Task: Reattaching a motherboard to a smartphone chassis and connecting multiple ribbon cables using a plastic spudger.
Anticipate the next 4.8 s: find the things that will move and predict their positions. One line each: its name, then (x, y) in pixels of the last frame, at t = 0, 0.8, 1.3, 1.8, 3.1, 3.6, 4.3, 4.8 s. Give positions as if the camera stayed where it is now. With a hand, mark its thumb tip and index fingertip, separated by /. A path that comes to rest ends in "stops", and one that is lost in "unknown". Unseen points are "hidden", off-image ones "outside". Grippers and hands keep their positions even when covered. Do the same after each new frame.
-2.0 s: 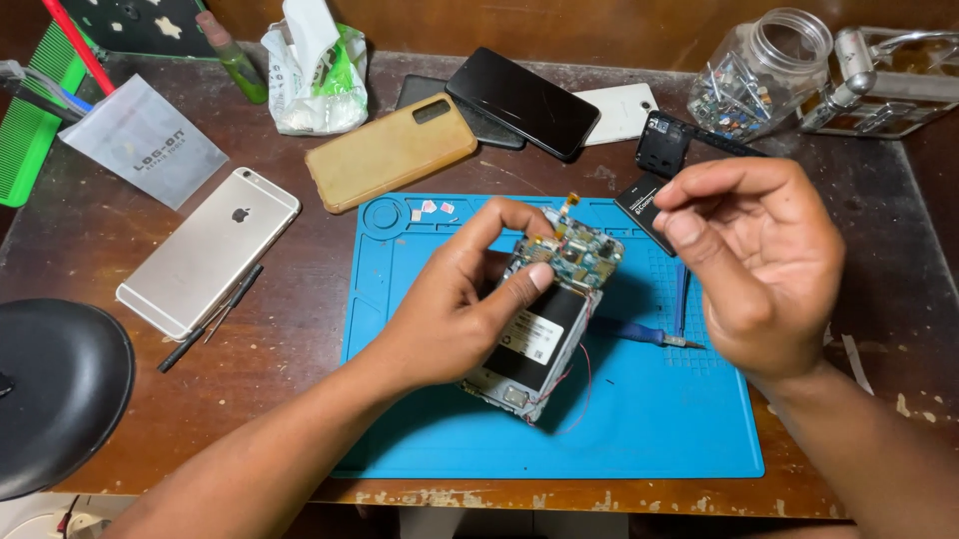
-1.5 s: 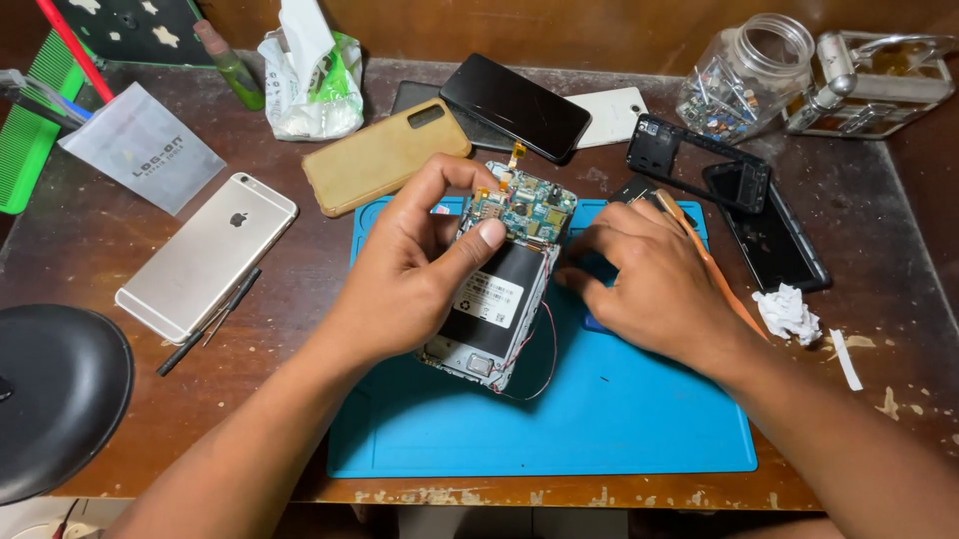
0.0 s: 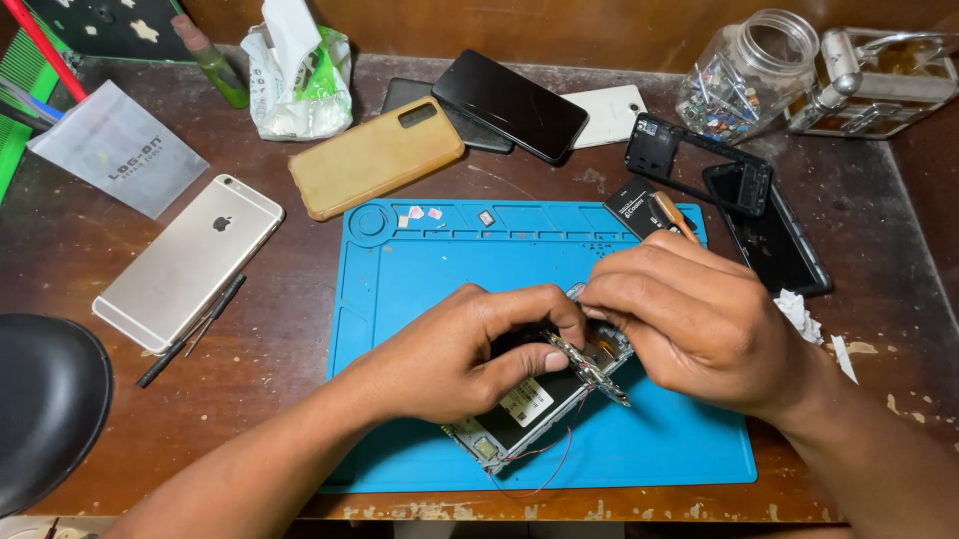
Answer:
open smartphone chassis: (532, 394) (530, 401) (528, 397) (530, 398) (520, 368) stops
green phone motherboard: (587, 368) (587, 376) (586, 372) (586, 376) (577, 298) (581, 298) (581, 297) (582, 305)
left hand: (568, 358)/(574, 353) (571, 362)/(570, 361) (569, 359)/(572, 355) (570, 362)/(573, 359) (554, 305)/(554, 289) (555, 313)/(565, 270) (563, 312)/(564, 268) (559, 313)/(568, 293)
right hand: (602, 296)/(585, 296) (594, 305)/(583, 309) (590, 299)/(589, 296) (584, 302)/(587, 304) (597, 313)/(608, 282) (584, 317)/(601, 282) (589, 305)/(598, 293) (598, 306)/(599, 292)

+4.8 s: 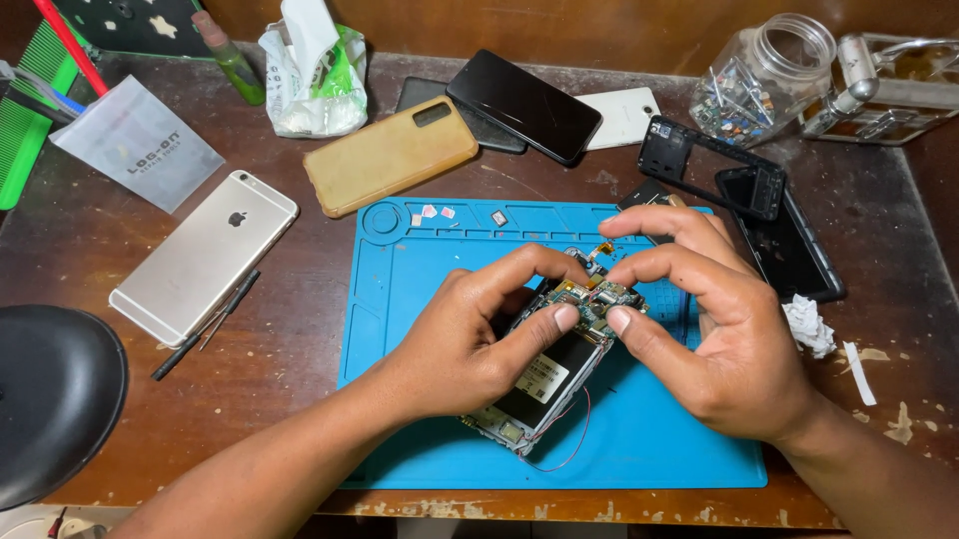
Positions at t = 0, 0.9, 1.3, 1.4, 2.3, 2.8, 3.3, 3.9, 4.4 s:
open smartphone chassis: (541, 367) (542, 366) (546, 365) (546, 366) (539, 365) (538, 363) (512, 319) (512, 333) (510, 332)
green phone motherboard: (598, 305) (597, 300) (599, 305) (598, 306) (585, 290) (580, 290) (551, 239) (556, 251) (554, 250)
blue plastic spudger: (686, 312) (686, 312) (686, 312) (686, 312) (686, 312) (686, 312) (686, 312) (667, 285) (663, 289)
left hand: (575, 313)/(584, 293) (574, 305)/(587, 276) (575, 309)/(578, 287) (577, 309)/(577, 292) (568, 300)/(564, 283) (564, 292)/(567, 282) (521, 239)/(520, 227) (526, 252)/(529, 240) (523, 250)/(527, 238)
right hand: (614, 307)/(615, 293) (611, 305)/(610, 289) (607, 312)/(614, 302) (608, 315)/(615, 306) (583, 298)/(610, 308) (585, 297)/(599, 299) (675, 306)/(758, 323) (652, 311)/(707, 328) (668, 309)/(720, 327)

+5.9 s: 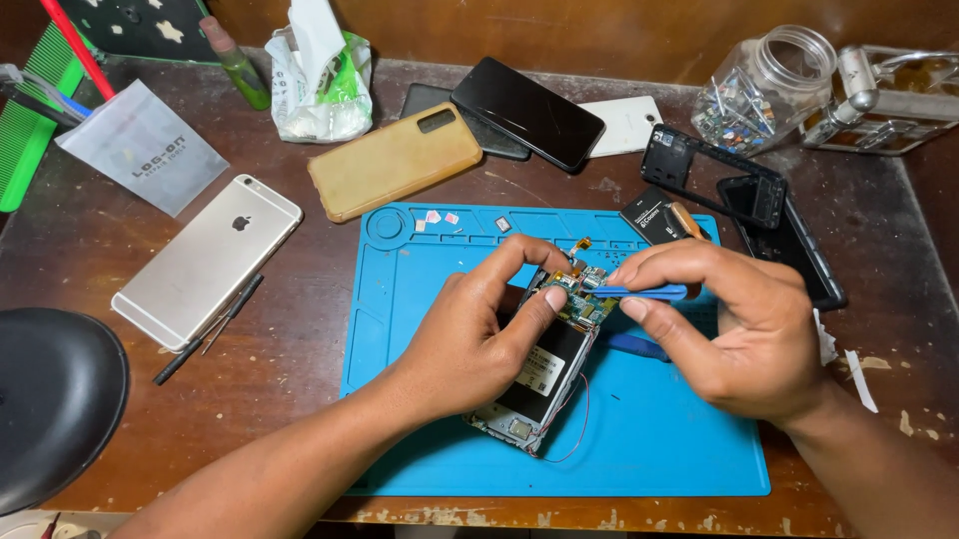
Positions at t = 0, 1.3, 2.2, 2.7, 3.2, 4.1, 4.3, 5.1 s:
open smartphone chassis: (539, 365) (546, 378) (546, 379) (544, 377) (545, 381) (547, 393) (543, 385) (537, 364)
green phone motherboard: (583, 299) (603, 313) (607, 318) (603, 312) (591, 307) (604, 331) (601, 317) (590, 287)
blue plastic spudger: (637, 292) (657, 270) (646, 266) (751, 240) (644, 339) (675, 293) (705, 279) (693, 294)
small orange ribbon cable: hidden hidden (625, 356) (622, 351) (623, 358) (625, 369) (625, 356) (637, 301)
left hand: (564, 292)/(567, 284) (578, 306)/(578, 298) (579, 308)/(578, 301) (574, 301)/(575, 294) (574, 306)/(574, 298) (584, 320)/(584, 316) (575, 304)/(575, 301) (556, 272)/(557, 269)
right hand: (629, 302)/(633, 288) (656, 283)/(641, 266) (647, 270)/(624, 273) (768, 244)/(743, 231) (585, 324)/(608, 319) (615, 289)/(619, 290) (624, 292)/(637, 255) (624, 314)/(633, 313)

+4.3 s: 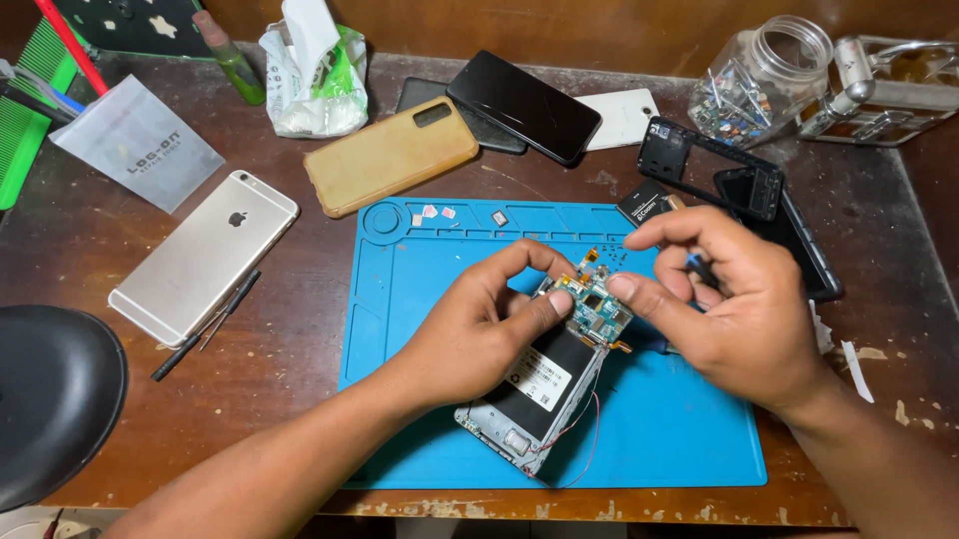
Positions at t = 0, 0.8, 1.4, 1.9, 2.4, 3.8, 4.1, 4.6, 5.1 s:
open smartphone chassis: (539, 377) (533, 356) (538, 372) (541, 382) (532, 373) (495, 344) (507, 352) (514, 363) (514, 366)
green phone motherboard: (596, 308) (585, 279) (602, 304) (611, 323) (600, 312) (564, 270) (572, 285) (584, 302) (586, 310)
blue plastic spudger: (700, 269) (688, 285) (755, 279) (754, 269) (749, 260) (721, 298) (777, 282) (719, 290) (711, 283)
small orange ribbon cable: (620, 347) (632, 293) (641, 254) (635, 262) (635, 262) (608, 260) (640, 233) (601, 273) (603, 280)
left hand: (571, 296)/(571, 293) (551, 264)/(552, 262) (566, 287)/(571, 288) (579, 306)/(582, 308) (569, 293)/(571, 296) (530, 249)/(530, 254) (543, 265)/(544, 271) (556, 280)/(556, 285) (558, 287)/(557, 293)
right hand: (619, 283)/(632, 246) (620, 305)/(629, 305) (650, 278)/(664, 264) (649, 283)/(621, 241) (643, 264)/(641, 251) (631, 278)/(624, 261) (667, 236)/(672, 224) (617, 283)/(610, 266) (617, 285)/(609, 266)

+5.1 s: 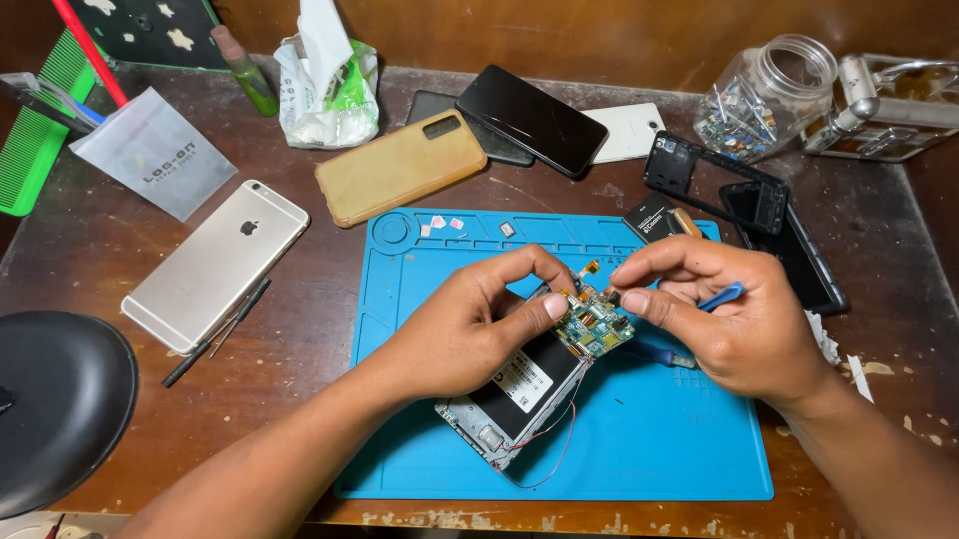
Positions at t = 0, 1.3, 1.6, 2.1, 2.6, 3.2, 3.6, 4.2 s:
open smartphone chassis: (523, 380) (527, 399) (527, 397) (528, 396) (528, 393) (529, 398) stops
green phone motherboard: (595, 325) (602, 360) (602, 357) (603, 357) (601, 350) (605, 359) stops
blue plastic spudger: (719, 299) (670, 310) (674, 307) (680, 300) (695, 305) (682, 305) (679, 301) (661, 306)
left hand: (568, 302)/(566, 307) (585, 347)/(578, 349) (581, 341)/(573, 340) (583, 340)/(573, 340) (581, 332)/(571, 336) (588, 344)/(576, 345) stops
right hand: (625, 300)/(617, 281) (612, 310)/(596, 318) (615, 308)/(599, 316) (615, 307)/(600, 311) (618, 309)/(601, 311) (609, 315)/(595, 316) (605, 320)/(593, 311) (600, 323)/(579, 313)

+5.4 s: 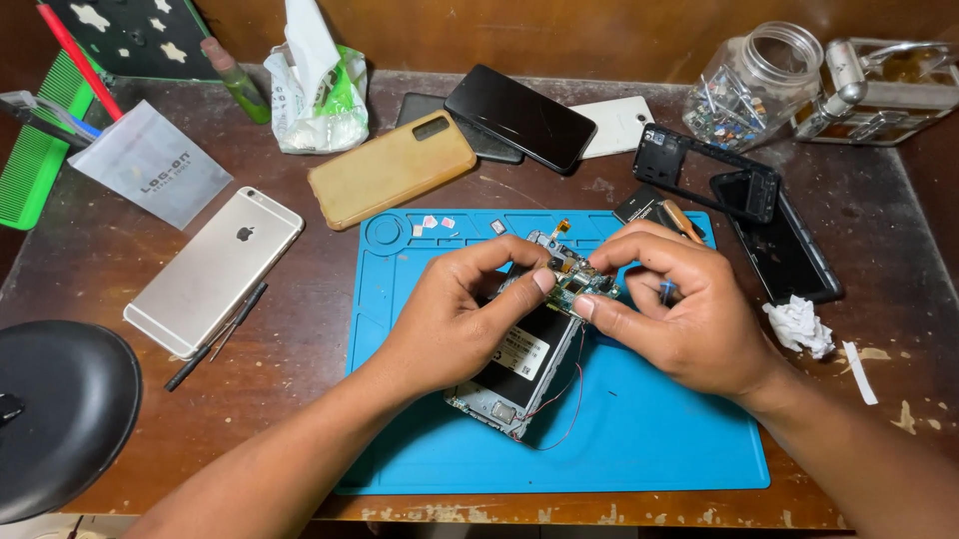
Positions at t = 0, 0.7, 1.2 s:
open smartphone chassis: (517, 347) (545, 335) (549, 338)
blue plastic spudger: (667, 290) (683, 273) (678, 275)
left hand: (552, 274)/(553, 284) (559, 306)/(544, 198) (568, 314)/(565, 255)
right hand: (581, 303)/(592, 279) (603, 275)/(612, 275) (596, 282)/(599, 270)

